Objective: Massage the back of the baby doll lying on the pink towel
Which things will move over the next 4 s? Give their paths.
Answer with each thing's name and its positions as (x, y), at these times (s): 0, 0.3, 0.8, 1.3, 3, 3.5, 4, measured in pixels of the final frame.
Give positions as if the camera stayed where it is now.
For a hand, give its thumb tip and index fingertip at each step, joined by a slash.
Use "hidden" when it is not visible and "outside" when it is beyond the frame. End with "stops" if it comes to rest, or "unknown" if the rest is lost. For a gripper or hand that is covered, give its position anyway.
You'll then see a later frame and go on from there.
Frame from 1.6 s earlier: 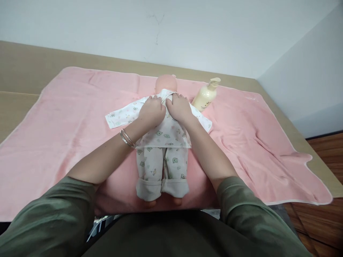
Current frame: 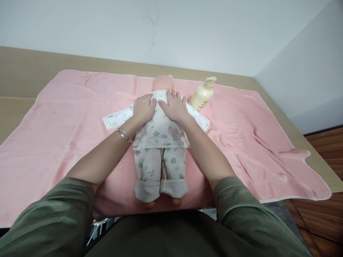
right hand: (159, 100)/(166, 91) (159, 101)/(167, 92) (159, 101)/(158, 92) (158, 104)/(157, 95) (208, 66)/(214, 44) (189, 70)/(197, 67) (192, 76)/(202, 70)

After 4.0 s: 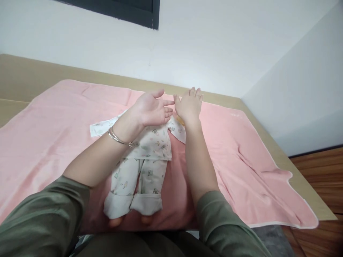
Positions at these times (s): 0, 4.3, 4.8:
left hand: (164, 88)/(174, 102) (107, 98)/(162, 94) unknown

